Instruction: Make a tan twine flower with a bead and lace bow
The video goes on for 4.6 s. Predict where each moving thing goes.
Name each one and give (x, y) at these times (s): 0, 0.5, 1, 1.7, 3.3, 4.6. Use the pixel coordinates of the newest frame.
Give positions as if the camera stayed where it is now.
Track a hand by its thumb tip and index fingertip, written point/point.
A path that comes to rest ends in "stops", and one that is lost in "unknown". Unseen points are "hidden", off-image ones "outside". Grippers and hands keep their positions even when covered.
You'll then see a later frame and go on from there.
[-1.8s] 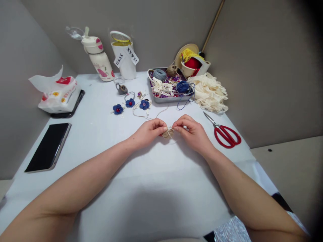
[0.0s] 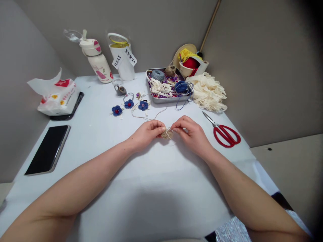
tan twine flower: (167, 134) (167, 135) (167, 134) (164, 134) (160, 125) (158, 121)
sewing needle with white thread: (170, 129) (168, 130) (169, 127) (185, 121) hidden (163, 147)
left hand: (168, 129)/(166, 131) (169, 130)/(166, 132) (168, 129)/(165, 131) (166, 128)/(164, 131) (159, 120)/(159, 123) (156, 117)/(155, 119)
right hand: (175, 128)/(171, 131) (174, 130)/(170, 132) (173, 130)/(170, 127) (185, 120)/(186, 122) outside/(145, 239) (162, 153)/(170, 155)

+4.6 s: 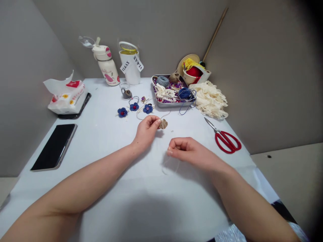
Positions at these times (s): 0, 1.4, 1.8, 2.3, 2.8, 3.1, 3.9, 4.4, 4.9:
tan twine flower: (163, 124) (168, 135) stops
sewing needle with white thread: (168, 149) (176, 131) (174, 131) (173, 132) (173, 131) stops
left hand: (161, 120)/(160, 122) (169, 130)/(168, 132) stops
right hand: (168, 154)/(174, 157) (183, 129)/(176, 126) (179, 130)/(176, 132) (177, 130)/(175, 134) (177, 131)/(175, 134) (178, 131)/(175, 134) (177, 131)/(175, 135) (178, 132)/(175, 134) (175, 135)/(171, 134)

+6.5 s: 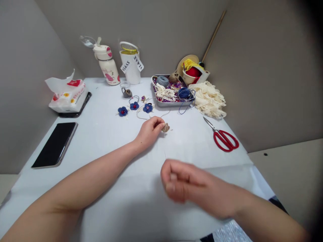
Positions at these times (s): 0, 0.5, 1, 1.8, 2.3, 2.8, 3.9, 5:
tan twine flower: (166, 128) (162, 128) (166, 130) (168, 133) (168, 136) (169, 126) (171, 130) (166, 126)
sewing needle with white thread: (166, 159) hidden hidden (172, 130) hidden hidden hidden (176, 124)
left hand: (164, 124)/(163, 126) (161, 123)/(161, 125) (166, 126)/(165, 127) (168, 129)/(168, 130) (168, 131)/(168, 132) (171, 128)/(169, 127) (173, 129)/(170, 132) (168, 123)/(165, 126)

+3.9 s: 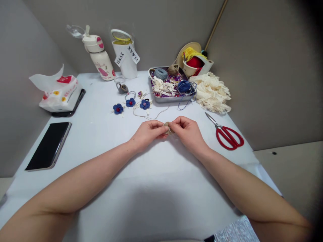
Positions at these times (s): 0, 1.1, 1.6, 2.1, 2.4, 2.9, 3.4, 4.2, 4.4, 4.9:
tan twine flower: (169, 128) (164, 124) (164, 123) (167, 128) (167, 128) (165, 126) (164, 125) stops
left hand: (171, 128)/(168, 130) (165, 121)/(163, 124) (165, 121)/(163, 124) (171, 128)/(167, 130) (171, 129)/(168, 130) (167, 123)/(165, 127) (166, 123)/(164, 126) stops
right hand: (169, 124)/(173, 129) (177, 121)/(177, 123) (177, 122)/(173, 122) (169, 125)/(171, 128) (169, 124)/(171, 129) (175, 122)/(169, 120) (175, 124)/(171, 127) (176, 124)/(172, 129) (177, 123)/(172, 128) (180, 120)/(180, 116)

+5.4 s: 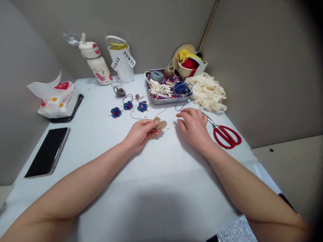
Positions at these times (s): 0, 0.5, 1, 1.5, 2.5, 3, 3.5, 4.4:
tan twine flower: (160, 124) (162, 125) (162, 126) (161, 127) (164, 128) (163, 128) (164, 131) (166, 126)
left hand: (161, 122)/(160, 125) (163, 124)/(162, 126) (162, 125)/(162, 127) (162, 126)/(162, 129) (166, 128)/(165, 131) (166, 126)/(167, 131) (166, 133)/(165, 135) (167, 129)/(166, 131)
right hand: (180, 121)/(176, 119) (166, 127)/(165, 127) (165, 128)/(166, 127) (165, 130)/(164, 128) (166, 128)/(170, 130) (166, 129)/(171, 131) (165, 131)/(168, 132) (168, 125)/(170, 126)

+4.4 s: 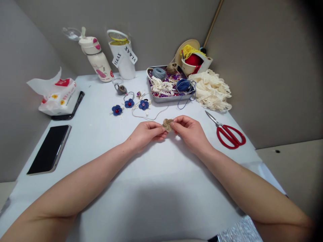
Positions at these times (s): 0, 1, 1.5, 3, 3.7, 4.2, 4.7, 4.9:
tan twine flower: (168, 125) (166, 128) (166, 129) (157, 121) (159, 123) (160, 125) stops
sewing needle with white thread: hidden hidden hidden (186, 118) (180, 112) (167, 124) stops
left hand: (169, 128)/(168, 130) (168, 130)/(167, 132) (168, 129)/(166, 133) (158, 122)/(154, 124) (161, 124)/(157, 127) (161, 127)/(159, 129) stops
right hand: (170, 124)/(173, 125) (169, 126)/(171, 129) (169, 127)/(171, 130) (189, 115)/(187, 117) (183, 115)/(180, 116) (173, 122)/(170, 125) stops

